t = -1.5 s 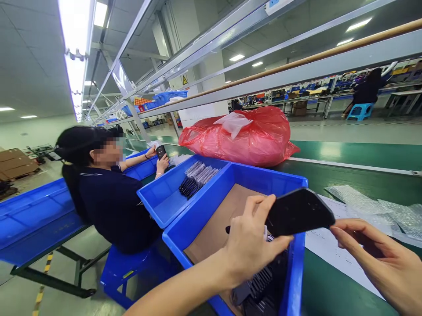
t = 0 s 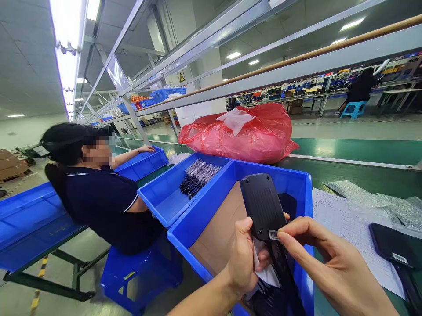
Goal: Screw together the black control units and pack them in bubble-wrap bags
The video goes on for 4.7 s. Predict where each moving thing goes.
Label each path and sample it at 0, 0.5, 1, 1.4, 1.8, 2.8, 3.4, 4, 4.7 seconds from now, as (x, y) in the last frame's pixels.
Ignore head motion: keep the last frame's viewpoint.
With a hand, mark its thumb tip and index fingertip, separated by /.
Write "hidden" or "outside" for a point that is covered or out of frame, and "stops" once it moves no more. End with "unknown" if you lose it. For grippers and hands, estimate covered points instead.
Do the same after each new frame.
white label backing sheet: (262, 266) (258, 265) (258, 222) (264, 217) (279, 227) (288, 216) (264, 219) (269, 229) (279, 251)
black control unit with cables: (263, 206) (260, 206) (375, 203) (361, 231) (376, 235) stops
black control unit with cables: (288, 205) (288, 205) (288, 205) (288, 205) (288, 205) (288, 205) (288, 205) (293, 205) (302, 204)
small barcode sticker: (274, 234) (269, 232) (370, 217) (364, 241) (377, 241) (377, 241) (377, 241) hidden hidden
small barcode sticker: hidden hidden hidden hidden hidden (292, 217) (335, 216) (369, 240) (324, 160)
left hand: (253, 213)/(291, 222) (253, 214)/(281, 231) (263, 189)/(276, 194) (270, 205)/(270, 196) (284, 214)/(279, 204) (300, 203)/(280, 217) (269, 208)/(266, 210) unknown
right hand: (281, 234)/(280, 245) (272, 227)/(282, 230) (368, 212)/(373, 234) (365, 236)/(386, 258) (292, 219)/(292, 225) (300, 223)/(292, 221) (345, 218)/(345, 225) (384, 248)/(380, 248) (305, 193)/(315, 167)

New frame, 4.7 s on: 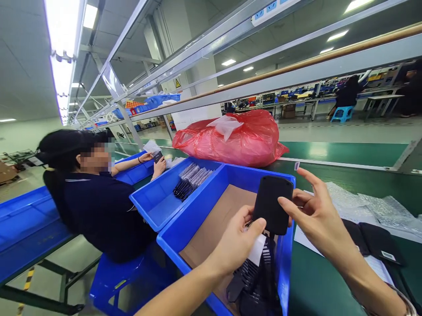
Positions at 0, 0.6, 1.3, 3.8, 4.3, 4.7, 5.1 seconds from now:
white label backing sheet: (257, 249) (229, 255) (237, 255) hidden (262, 204) (259, 197) (258, 199)
black control unit with cables: (273, 205) (246, 209) (269, 219) (319, 222) stops
small barcode sticker: (297, 165) (280, 171) (282, 168) (322, 231) (323, 232) stops
left hand: (272, 220)/(267, 214) (228, 211)/(275, 221) (253, 219)/(267, 235) unknown
right hand: (278, 195)/(292, 171) (280, 200)/(281, 176) (275, 199)/(280, 173) (317, 217)/(323, 225) (268, 200)/(269, 196) (263, 209)/(262, 206) (268, 211)/(260, 209)

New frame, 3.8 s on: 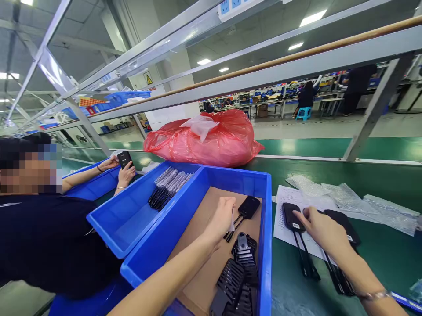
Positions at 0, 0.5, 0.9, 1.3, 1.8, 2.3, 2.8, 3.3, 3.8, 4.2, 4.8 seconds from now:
white label backing sheet: hidden (240, 210) (236, 204) (235, 206) (257, 185) (274, 174) (270, 179) (268, 184) hidden hidden hidden
black control unit with cables: (293, 217) (293, 215) (293, 215) (293, 215) (293, 215) (293, 215) (293, 215) (302, 216) (309, 234) stops
black control unit with cables: (249, 207) (249, 207) (249, 207) (249, 207) (249, 207) (249, 207) (248, 203) (221, 186) (242, 229) (241, 231) (238, 229)
small barcode sticker: hidden hidden hidden hidden (278, 162) (279, 158) (279, 172) (279, 199) (279, 261) (253, 266) (248, 261)
right hand: (291, 212)/(297, 219) (246, 205)/(247, 199) (241, 215)/(241, 212) (247, 217)/(239, 216) (267, 184)/(273, 166) (280, 168)/(280, 160) (268, 182)/(270, 177) (295, 217)/(289, 202) (281, 257)/(282, 264) (256, 265)/(258, 275) (249, 258)/(255, 268)

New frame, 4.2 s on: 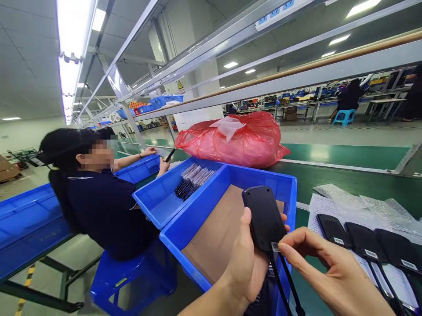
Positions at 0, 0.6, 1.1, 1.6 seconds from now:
right hand: (279, 245)/(279, 255) (272, 239)/(277, 249) (287, 252)/(273, 259) (277, 260)/(271, 278)

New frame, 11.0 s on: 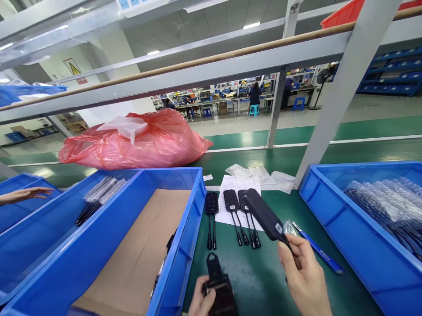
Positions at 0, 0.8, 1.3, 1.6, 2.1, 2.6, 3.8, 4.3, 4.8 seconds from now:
black control unit with cables: (264, 214) (244, 237) (234, 229) (238, 233) (244, 257) (231, 246) (245, 271) (242, 265) (252, 264)
black ribbed mounting bracket: hidden (234, 212) (223, 204) (228, 207) (237, 223) (222, 218) (234, 234) (231, 229) (241, 229)
blue screwdriver: (320, 251) (320, 251) (320, 251) (313, 233) (297, 255) (283, 274) (283, 274) hidden hidden
right hand: (277, 243)/(280, 245) (253, 264)/(247, 280) (312, 238)/(317, 238) (316, 237)/(319, 235) (271, 228)/(266, 230) (262, 222)/(266, 227) (255, 238)/(260, 247) (255, 242)/(259, 247) (262, 242)/(258, 247)

